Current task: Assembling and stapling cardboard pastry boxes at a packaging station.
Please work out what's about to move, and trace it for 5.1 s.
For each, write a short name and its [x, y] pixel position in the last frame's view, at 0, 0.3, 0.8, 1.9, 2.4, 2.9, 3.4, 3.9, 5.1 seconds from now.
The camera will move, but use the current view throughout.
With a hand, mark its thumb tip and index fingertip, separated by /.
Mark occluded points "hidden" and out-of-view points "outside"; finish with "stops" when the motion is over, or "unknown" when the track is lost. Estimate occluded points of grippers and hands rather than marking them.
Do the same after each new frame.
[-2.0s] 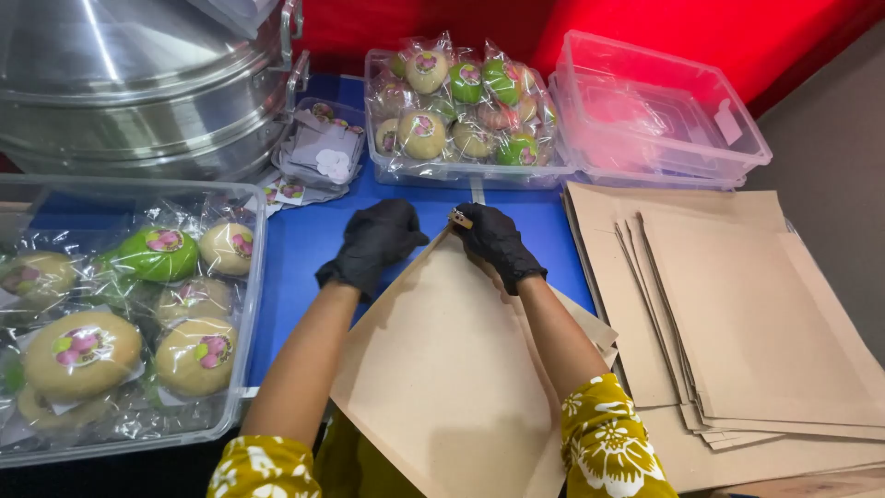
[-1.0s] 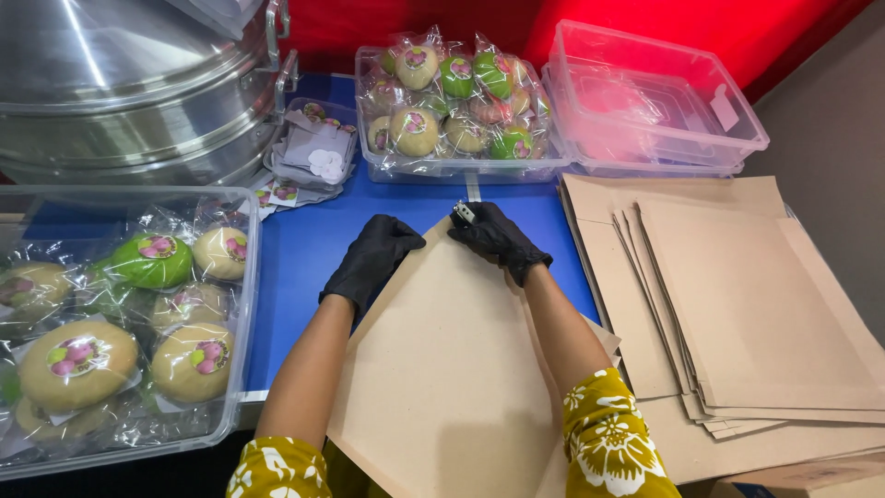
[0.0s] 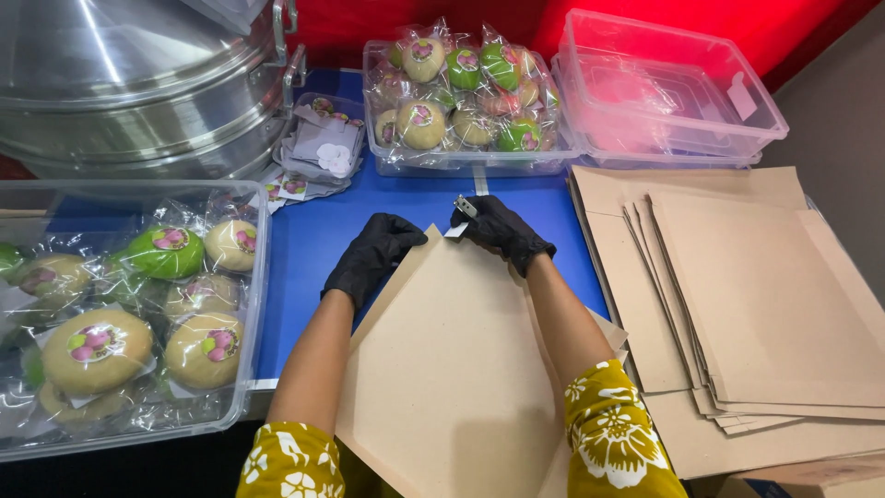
brown cardboard box blank: [463, 380] [466, 375] [454, 372] [411, 358] [410, 357] [406, 351] [404, 350] stops
small metal stapler: [466, 208] [455, 215] [420, 218] [474, 209] [509, 216] [504, 199] [487, 210] [483, 204] [480, 201]
left hand: [419, 239]/[414, 237] [422, 238]/[419, 242] [409, 234]/[409, 239] [457, 234]/[456, 226] [452, 231]/[451, 216] [459, 223]/[455, 216] [455, 225]/[453, 206] [455, 225]/[445, 193] [475, 229]/[462, 199]
right hand: [454, 234]/[447, 227] [442, 229]/[445, 213] [418, 231]/[420, 215] [455, 226]/[461, 211] [522, 191]/[494, 202] [497, 196]/[494, 189] [474, 221]/[476, 198] [468, 219]/[468, 204] [460, 217]/[462, 206]

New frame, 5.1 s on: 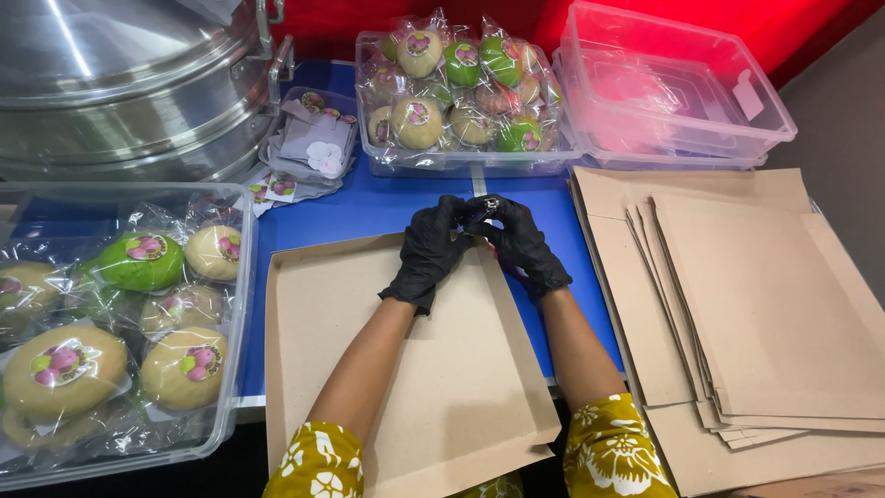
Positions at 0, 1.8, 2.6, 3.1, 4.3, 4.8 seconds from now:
brown cardboard box blank: [405, 360] [476, 237] [457, 364] [445, 357] stops
small metal stapler: [485, 210] hidden [511, 226] [506, 228] stops
left hand: [479, 238]/[466, 206] [355, 91]/[376, 61] [408, 230]/[410, 233] [463, 263]/[463, 256] [467, 254]/[465, 252] [467, 286]/[456, 278]
right hand: [464, 227]/[467, 215] [587, 189]/[580, 183] [488, 251]/[490, 232] stops

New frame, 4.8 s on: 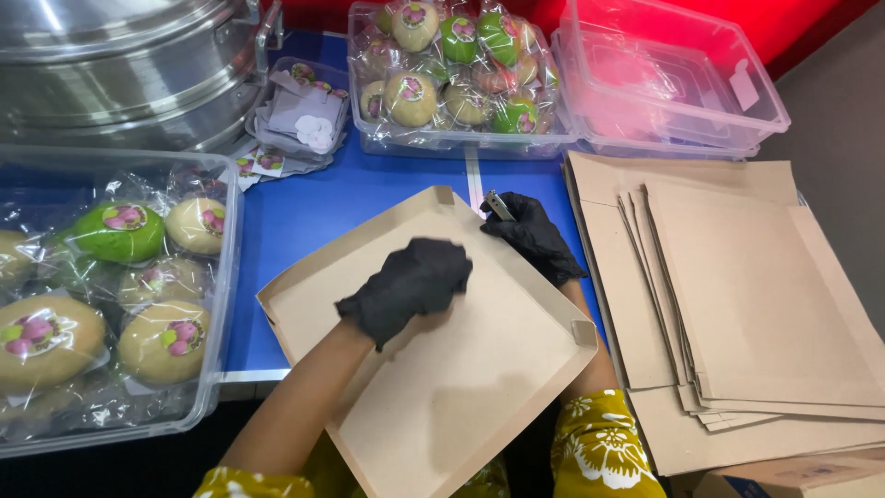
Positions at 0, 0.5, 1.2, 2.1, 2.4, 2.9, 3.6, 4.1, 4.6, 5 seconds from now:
brown cardboard box blank: [431, 339] [434, 338] [479, 232] [439, 264] [439, 318] [433, 327] [449, 332] [449, 333] [466, 333] [466, 331]
small metal stapler: [498, 208] [497, 209] hidden [594, 201] [551, 202] [537, 207] [540, 205] [425, 198] [376, 217] [451, 201]
left hand: [460, 269]/[449, 261] [379, 277]/[363, 258] [389, 146]/[412, 125] [319, 251]/[313, 198] [350, 294]/[319, 308] [336, 199]/[328, 195] [375, 208]/[366, 207] [368, 207]/[362, 209] [370, 217]/[365, 214] [374, 212]/[368, 207]
right hand: [481, 229]/[482, 209] [479, 229]/[480, 210] [548, 262]/[563, 230] [573, 198]/[563, 177] [515, 227]/[520, 193] [508, 229]/[512, 202] [512, 226]/[518, 202] [426, 222]/[433, 191] [372, 238]/[379, 216] [421, 191]/[418, 206]

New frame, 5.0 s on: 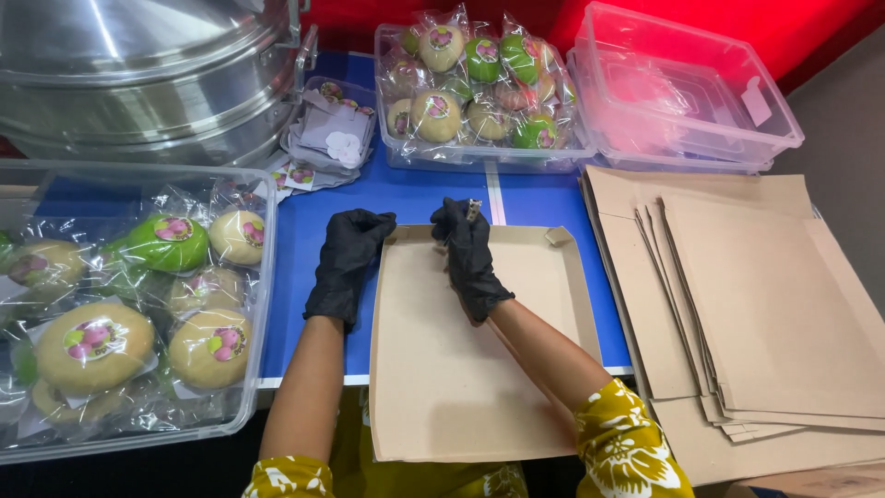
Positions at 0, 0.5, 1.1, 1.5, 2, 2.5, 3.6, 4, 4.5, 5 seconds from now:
brown cardboard box blank: [484, 339] [485, 340] [487, 341] [485, 339] [484, 340] [483, 341] [485, 343] [475, 341] [472, 343] [441, 357]
small metal stapler: [472, 212] [437, 249] [429, 228] [424, 224] [413, 208] [420, 202] [404, 210] [452, 194] [554, 215] [512, 228]
left hand: [395, 222]/[389, 218] [396, 223]/[390, 219] [391, 221]/[388, 217] [392, 221]/[390, 217] [390, 223]/[393, 220] [402, 235]/[395, 197] [399, 230]/[395, 212] [394, 236]/[395, 221] [409, 225]/[409, 209] [496, 233]/[493, 224]
right hand: [443, 202]/[439, 217] [422, 277]/[424, 246] [404, 242]/[418, 207] [400, 235]/[409, 207] [393, 224]/[398, 223] [393, 221]/[403, 221] [383, 228]/[395, 231] [431, 201]/[440, 194] [539, 226]/[551, 220] [503, 240]/[512, 219]

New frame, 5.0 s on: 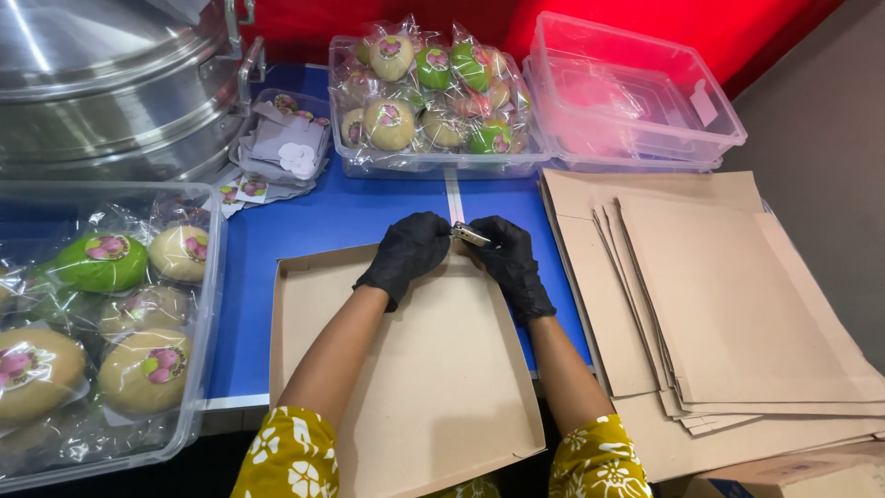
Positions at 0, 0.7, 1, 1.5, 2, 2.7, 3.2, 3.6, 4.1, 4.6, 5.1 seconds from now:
brown cardboard box blank: [404, 367] [402, 357] [406, 357] [409, 360] [409, 362] [409, 358] [399, 352] [399, 357] [400, 361] [424, 314] [563, 57]
small metal stapler: [470, 234] [523, 216] [506, 209] [495, 219] [476, 224] [474, 222] [473, 226] [476, 224] [520, 222] [543, 217] [652, 155]
left hand: [455, 239]/[453, 231] [455, 241]/[459, 231] [454, 243]/[458, 232] [454, 242]/[455, 217] [453, 241]/[452, 223] [467, 239]/[461, 199] [472, 240]/[466, 213] [448, 250]/[455, 209] [317, 258]/[304, 234] [268, 200]/[293, 180] [381, 221]/[385, 211]
right hand: [462, 245]/[469, 224] [523, 219]/[507, 204] [505, 209]/[501, 196] [477, 234]/[485, 204] [470, 239]/[465, 213] [461, 237]/[462, 213] [458, 236]/[458, 224] [456, 235]/[460, 228] [500, 229]/[504, 228] [520, 237]/[526, 216] [635, 145]/[636, 145]

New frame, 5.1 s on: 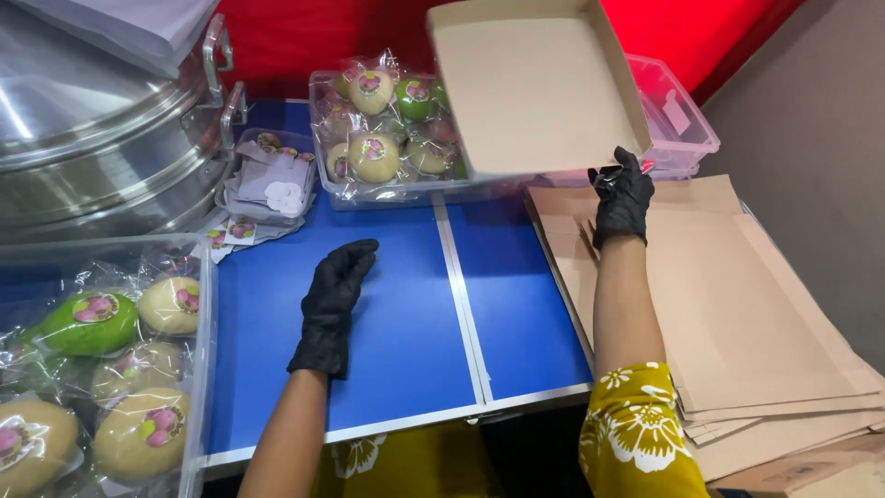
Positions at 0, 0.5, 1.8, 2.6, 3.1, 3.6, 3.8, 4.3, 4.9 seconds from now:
brown cardboard box blank: [536, 86] [565, 93] stops
small metal stapler: [629, 169] [646, 171] [350, 386] [397, 348] [397, 257] [382, 243] [391, 246] [396, 260] [419, 231]
brown cardboard box blank: [740, 307] [740, 307] [492, 347] [433, 358] [441, 356] [451, 359] stops
left hand: [371, 255]/[373, 244] [378, 264]/[380, 253] [368, 264]/[370, 249] [325, 263]/[310, 239] [333, 257]/[334, 251] [329, 258]/[336, 245] [333, 260]/[338, 242] [337, 257]/[327, 239] [352, 254]/[350, 247]
right hand: [613, 160]/[613, 160] [609, 173]/[635, 171] [379, 405]/[362, 374] [402, 393]/[398, 372] [392, 287]/[390, 268] [375, 254]/[377, 241] [382, 255]/[389, 245] [388, 264]/[396, 254] [393, 238]/[405, 233]

